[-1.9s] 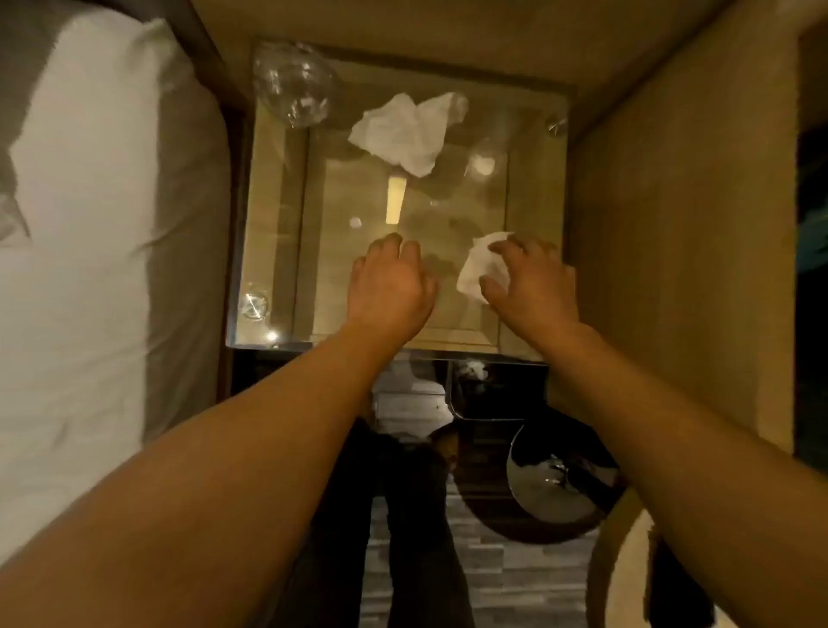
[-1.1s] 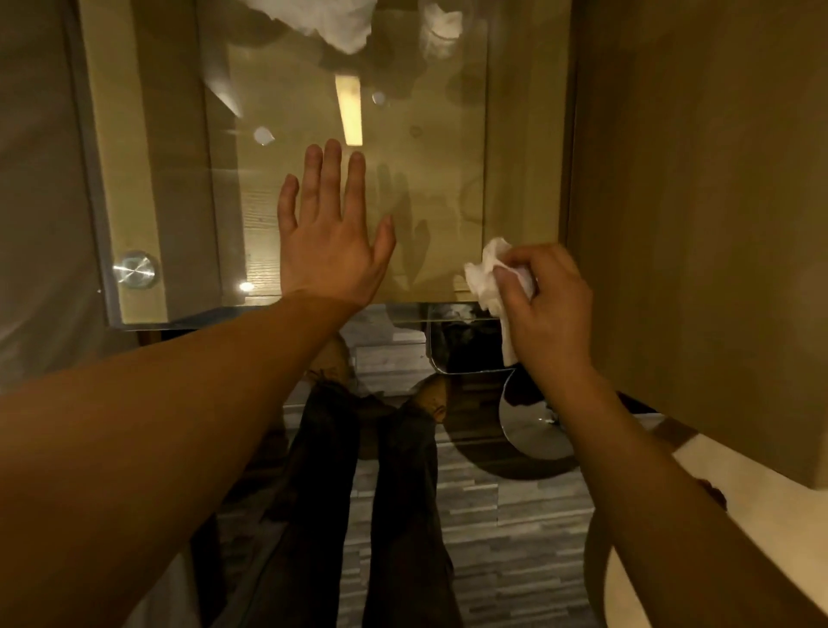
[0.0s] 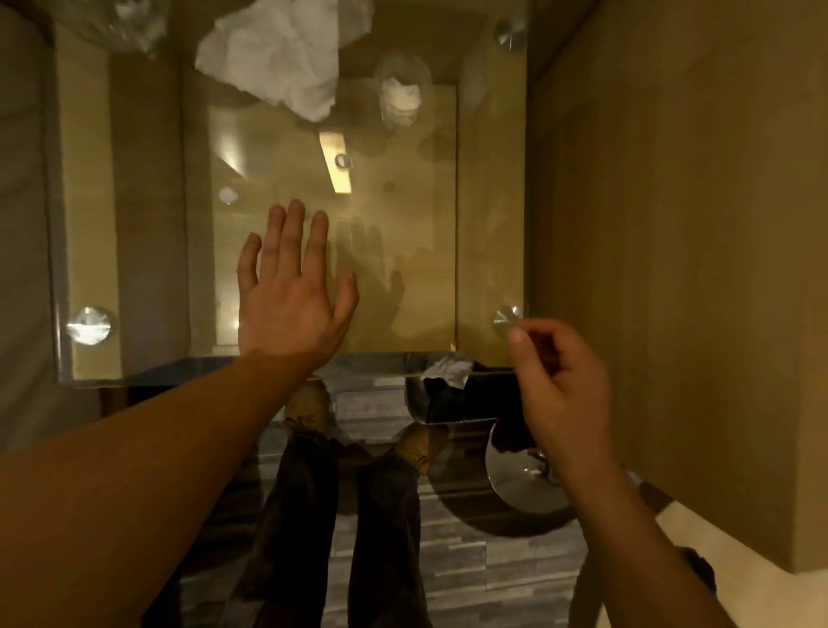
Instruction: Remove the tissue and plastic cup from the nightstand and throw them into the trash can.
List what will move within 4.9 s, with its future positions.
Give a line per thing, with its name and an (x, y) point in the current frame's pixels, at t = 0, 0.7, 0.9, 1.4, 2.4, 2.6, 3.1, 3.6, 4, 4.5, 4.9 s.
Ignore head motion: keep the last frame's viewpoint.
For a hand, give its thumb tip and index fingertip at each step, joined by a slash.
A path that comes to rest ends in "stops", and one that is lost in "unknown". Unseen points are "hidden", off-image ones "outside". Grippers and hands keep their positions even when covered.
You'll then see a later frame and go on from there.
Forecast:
small clear plastic cup: (402, 91) (407, 88) (455, 127) (501, 395) hidden hidden hidden hidden hidden hidden hidden
large white tissue: (282, 54) (282, 54) (282, 54) (282, 54) (282, 54) (282, 54) (284, 91) (487, 237) (498, 402) (458, 366) (458, 366)
left hand: (345, 268)/(309, 210) (343, 266)/(307, 209) (343, 263)/(306, 205) (344, 262)/(309, 205) (344, 269)/(310, 211) (345, 272)/(310, 214) (343, 267)/(309, 211) (340, 263)/(305, 207) (344, 264)/(310, 208) (342, 268)/(314, 218) (194, 217)/(197, 209)
right hand: (513, 330)/(506, 326) (371, 90)/(415, 61) (417, 123)/(465, 94) (475, 392)/(511, 376) (395, 145)/(420, 123) (283, 42)/outside (279, 73)/(299, 76) (494, 208)/(509, 234) (515, 391)/(512, 408) (511, 382)/(508, 405) (491, 269)/(474, 289)

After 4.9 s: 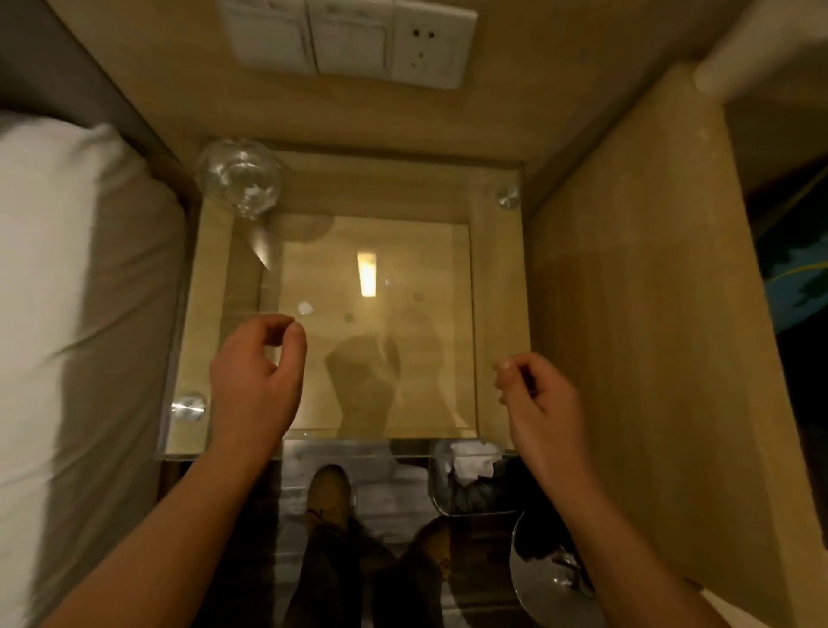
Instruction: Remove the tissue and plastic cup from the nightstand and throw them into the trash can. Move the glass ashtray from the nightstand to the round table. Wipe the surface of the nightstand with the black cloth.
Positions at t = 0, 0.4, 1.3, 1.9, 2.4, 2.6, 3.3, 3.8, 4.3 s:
round glass ashtray: (241, 176) (241, 176) (258, 179) (507, 427) outside outside outside stops
left hand: (293, 325)/(292, 319) (191, 189)/(187, 202) (215, 181)/(210, 199) (473, 428)/(471, 396) outside outside outside outside outside
right hand: (502, 362)/(491, 377) (315, 184)/(318, 208) (297, 181)/(295, 201) (557, 442)/(544, 446) outside outside outside outside outside

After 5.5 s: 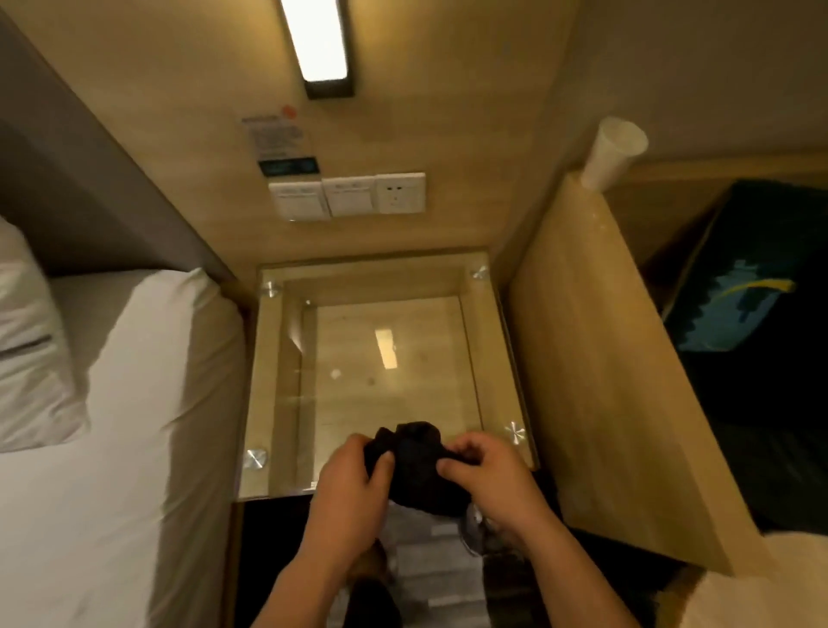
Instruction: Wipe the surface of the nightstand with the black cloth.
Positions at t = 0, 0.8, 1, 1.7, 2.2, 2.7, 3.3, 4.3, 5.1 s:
black cloth: (417, 466) (277, 269) (274, 274) (273, 272) (274, 278) (276, 317) (277, 379) (296, 467) (323, 374)
left hand: (387, 449)/(382, 450) (248, 260)/(242, 274) (250, 273)/(235, 265) (288, 279)/(303, 261) (296, 300)/(303, 269) (291, 332)/(302, 307) (295, 390)/(306, 362) (297, 474)/(305, 443) (284, 374)/(286, 355)
right hand: (440, 467)/(439, 461) (288, 254)/(291, 256) (310, 271)/(323, 265) (316, 398)/(350, 342) (319, 399)/(353, 344) (318, 398)/(351, 340) (319, 402)/(349, 342) (323, 402)/(345, 348) (316, 361)/(312, 364)

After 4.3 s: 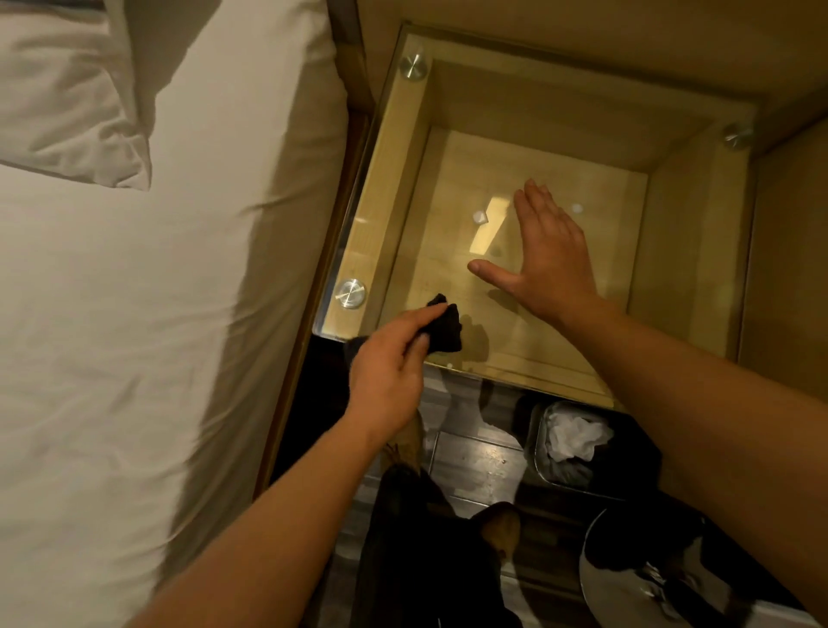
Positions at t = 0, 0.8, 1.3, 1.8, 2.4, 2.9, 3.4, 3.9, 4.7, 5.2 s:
black cloth: (420, 329) (522, 206) (505, 51) (491, 64) (495, 122) (497, 205) (493, 275) (484, 339) (635, 231) (598, 68)
left hand: (420, 338)/(443, 303) (450, 190)/(455, 163) (426, 226)/(423, 183) (425, 226)/(422, 185) (424, 220)/(423, 177) (424, 216)/(424, 173) (427, 213)/(426, 172) (429, 216)/(427, 175) (519, 212)/(515, 168) (510, 222)/(509, 177)
right hand: (474, 257)/(522, 190) (522, 181)/(509, 186) (509, 79)/(511, 35) (486, 76)/(463, 51) (486, 137)/(463, 107) (490, 222)/(462, 190) (482, 294)/(457, 260) (474, 363)/(451, 328) (631, 217)/(608, 185) (580, 85)/(562, 62)

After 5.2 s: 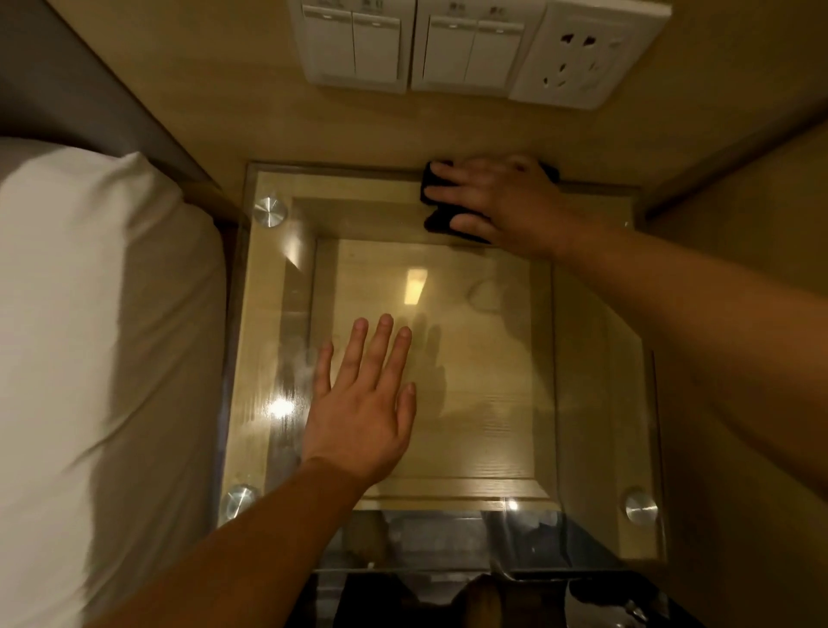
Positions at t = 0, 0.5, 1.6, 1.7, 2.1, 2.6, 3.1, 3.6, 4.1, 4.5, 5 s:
black cloth: (468, 198) (474, 218) (505, 510) (509, 531) (549, 613) (591, 267) (559, 208) (559, 239) (560, 351) (567, 472) (574, 579)
left hand: (408, 383)/(399, 328) (406, 379)/(397, 324) (414, 385)/(401, 328) (416, 384)/(402, 328) (497, 403)/(490, 349) (499, 404)/(491, 350) (493, 401)/(485, 348) (492, 401)/(487, 347) (498, 397)/(491, 343) stops
right hand: (454, 219)/(432, 191) (460, 241)/(437, 213) (506, 531)/(464, 518) (515, 557)/(467, 538) (569, 602)/(524, 592) (607, 272)/(575, 243) (563, 236)/(538, 202) (564, 268)/(540, 237) (571, 382)/(546, 348) (585, 497)/(553, 472) (603, 593)/(562, 574)

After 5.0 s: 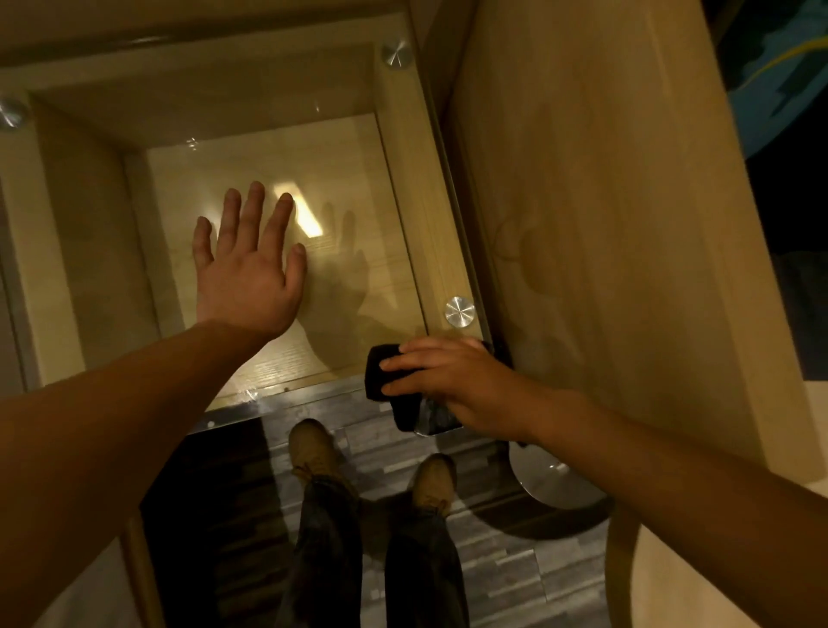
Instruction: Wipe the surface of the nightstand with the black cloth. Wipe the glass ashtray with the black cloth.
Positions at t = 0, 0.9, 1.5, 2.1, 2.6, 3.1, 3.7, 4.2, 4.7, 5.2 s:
round glass ashtray: (813, 600) (813, 600) (813, 600) (813, 600) (813, 600) (813, 600) (813, 600) (823, 616) (766, 577) outside
black cloth: (401, 383) (365, 16) (388, 109) (438, 308) (587, 529) outside outside outside outside outside
left hand: (296, 244)/(280, 195) (360, 241)/(344, 194) (356, 234)/(339, 184) (359, 239)/(341, 190) (512, 493)/(490, 391) outside outside/(771, 578) outside (826, 613)/(789, 566) outside
right hand: (433, 389)/(385, 380) (372, 8)/(354, 13) (400, 127)/(384, 113) (448, 327)/(430, 302) (590, 507)/(587, 473) outside outside outside outside outside

